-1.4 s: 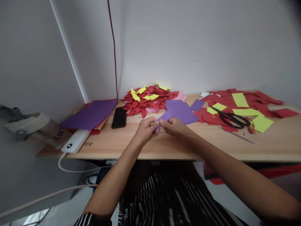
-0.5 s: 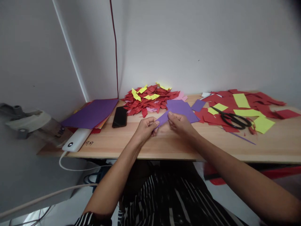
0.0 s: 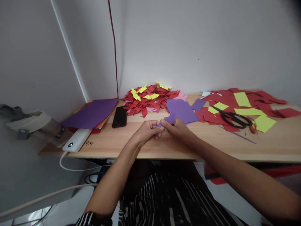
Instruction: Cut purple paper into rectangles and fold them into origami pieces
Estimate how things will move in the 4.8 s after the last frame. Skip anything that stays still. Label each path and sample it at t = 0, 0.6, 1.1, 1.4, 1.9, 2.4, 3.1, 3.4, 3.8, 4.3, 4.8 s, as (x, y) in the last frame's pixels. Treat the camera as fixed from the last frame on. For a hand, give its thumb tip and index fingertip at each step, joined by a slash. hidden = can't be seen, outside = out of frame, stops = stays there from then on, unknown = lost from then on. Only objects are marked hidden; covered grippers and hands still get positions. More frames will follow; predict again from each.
small folded purple paper strip: (167, 121) (166, 120) (162, 121) (161, 122) (161, 122) (161, 122) (161, 125) stops
left hand: (166, 128)/(161, 131) (163, 125)/(158, 128) (158, 125)/(155, 122) (156, 125)/(156, 123) (154, 125)/(158, 125) (160, 123)/(160, 124) (157, 123)/(158, 125) (157, 124)/(159, 123) (158, 125)/(160, 124) (159, 124)/(161, 125) (160, 127)/(160, 129)
right hand: (160, 122)/(167, 130) (165, 116)/(171, 124) (174, 107)/(171, 112) (167, 116)/(167, 114) (166, 123)/(163, 121) (164, 122)/(161, 124) (164, 124)/(159, 124) (164, 122)/(163, 127) (164, 124)/(163, 128) (163, 124)/(164, 127) (162, 127)/(164, 128)

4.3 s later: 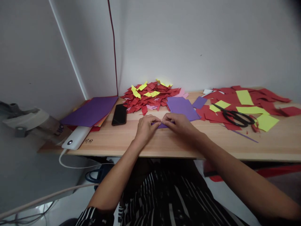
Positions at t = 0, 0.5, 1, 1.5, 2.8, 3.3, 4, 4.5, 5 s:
left hand: (159, 122)/(161, 123) (161, 125)/(160, 127) (159, 126)/(160, 129) (161, 126)/(158, 130) (160, 127)/(158, 131) (159, 127)/(159, 131) (161, 127)/(159, 131) (162, 128)/(159, 130) (160, 127)/(159, 130)
right hand: (163, 122)/(164, 125) (162, 125)/(165, 126) (165, 126)/(166, 129) (166, 125)/(167, 129) (166, 124)/(168, 126) (170, 124)/(168, 125) (168, 124)/(169, 124) (169, 123)/(169, 125) (166, 135)/(162, 132)

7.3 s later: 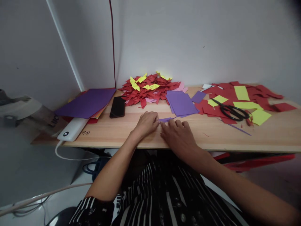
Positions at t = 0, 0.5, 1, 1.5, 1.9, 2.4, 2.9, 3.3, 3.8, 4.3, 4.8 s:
right hand: (164, 132)/(163, 125) (164, 131)/(166, 126) (163, 130)/(166, 125) (163, 131)/(163, 124) (164, 130)/(165, 124) (164, 129)/(165, 124) (163, 129)/(165, 124) (163, 131)/(161, 123) (163, 130)/(163, 122) (165, 127)/(165, 122) (166, 117)/(165, 118)

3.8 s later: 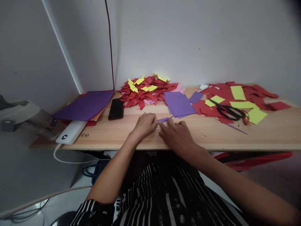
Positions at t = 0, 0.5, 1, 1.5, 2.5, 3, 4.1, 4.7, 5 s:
small folded purple paper strip: (161, 121) (161, 120) (159, 119) (158, 122) (158, 117) (158, 116) (154, 115) (148, 109) (149, 109)
left hand: (156, 122)/(155, 125) (157, 123)/(156, 125) (158, 119)/(156, 122) (156, 119)/(158, 121) (159, 118)/(156, 117) (162, 120)/(160, 122) (154, 116)/(154, 117) (151, 114)/(150, 115) (153, 115)/(153, 116)
right hand: (161, 131)/(161, 124) (163, 128)/(163, 123) (164, 118)/(164, 119) (159, 116)/(162, 119) (156, 110)/(164, 120) (155, 111)/(164, 117) (161, 109)/(157, 104) (156, 119)/(152, 119) (156, 118)/(155, 120)

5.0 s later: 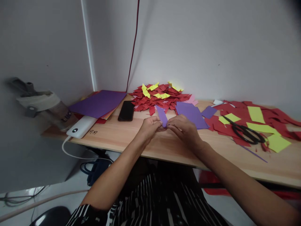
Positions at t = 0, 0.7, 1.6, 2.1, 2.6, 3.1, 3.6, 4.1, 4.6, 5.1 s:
right hand: (168, 126)/(166, 128) (167, 124)/(168, 128) (170, 121)/(165, 118) (171, 122)/(165, 121) (169, 125)/(166, 124) (168, 123)/(170, 127) (168, 123)/(171, 128) (167, 123)/(171, 128) (166, 122)/(170, 126) (165, 122)/(168, 125)

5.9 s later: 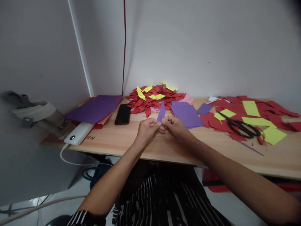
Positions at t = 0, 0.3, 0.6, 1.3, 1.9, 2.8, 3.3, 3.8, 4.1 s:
small folded purple paper strip: (161, 116) (161, 115) (160, 115) (158, 114) (160, 113) (165, 114) (166, 116) (168, 119) (169, 118)
right hand: (161, 119)/(166, 125) (160, 119)/(164, 126) (160, 120)/(165, 125) (161, 122)/(163, 124) (159, 122)/(163, 122) (160, 120)/(161, 124) (161, 120)/(166, 128) (162, 118)/(171, 130) (163, 116)/(172, 129)

